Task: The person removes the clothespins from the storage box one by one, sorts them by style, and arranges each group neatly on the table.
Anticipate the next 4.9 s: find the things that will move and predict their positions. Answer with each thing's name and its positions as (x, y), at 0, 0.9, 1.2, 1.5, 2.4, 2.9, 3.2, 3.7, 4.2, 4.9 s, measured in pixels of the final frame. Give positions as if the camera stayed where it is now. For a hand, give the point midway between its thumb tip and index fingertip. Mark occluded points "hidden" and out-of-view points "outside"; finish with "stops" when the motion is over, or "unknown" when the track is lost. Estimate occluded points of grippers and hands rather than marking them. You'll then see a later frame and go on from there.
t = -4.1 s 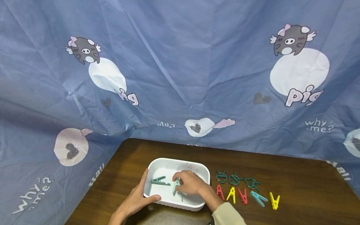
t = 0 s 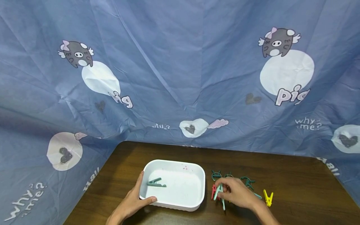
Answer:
large pale mint clothespin: (219, 193) (216, 207) (215, 211) (215, 214) (215, 216) (214, 216) (214, 216) (214, 216) (214, 216) hidden
right hand: (211, 188) (208, 200) (207, 205) (207, 208) (208, 210) (208, 199) (202, 189) (183, 181) (173, 179) (163, 178)

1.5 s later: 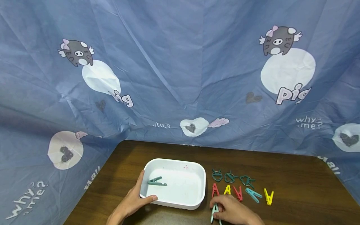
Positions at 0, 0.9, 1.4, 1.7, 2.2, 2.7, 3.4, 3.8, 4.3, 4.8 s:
right hand: (207, 207) (208, 208) (208, 198) (202, 188) (183, 180) (173, 178) (164, 177) (163, 177) (162, 177) (160, 178)

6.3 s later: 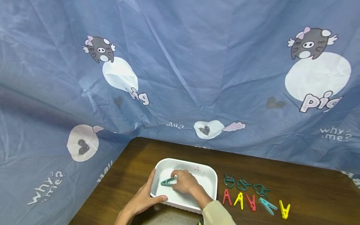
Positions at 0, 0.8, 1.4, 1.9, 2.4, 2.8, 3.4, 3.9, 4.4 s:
large dark sage green clothespin: (169, 182) (173, 181) (180, 178) (183, 177) (188, 176) (194, 177) (207, 177) (220, 180) (232, 187)
right hand: (172, 179) (176, 177) (182, 174) (186, 173) (190, 172) (196, 172) (208, 173) (219, 177) (231, 183)

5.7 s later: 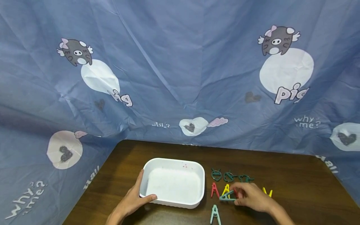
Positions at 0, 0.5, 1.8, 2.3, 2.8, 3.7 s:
large dark sage green clothespin: (227, 197) (230, 206) (232, 213) stops
right hand: (226, 192) (229, 201) (234, 213) (235, 218) (235, 219) unknown

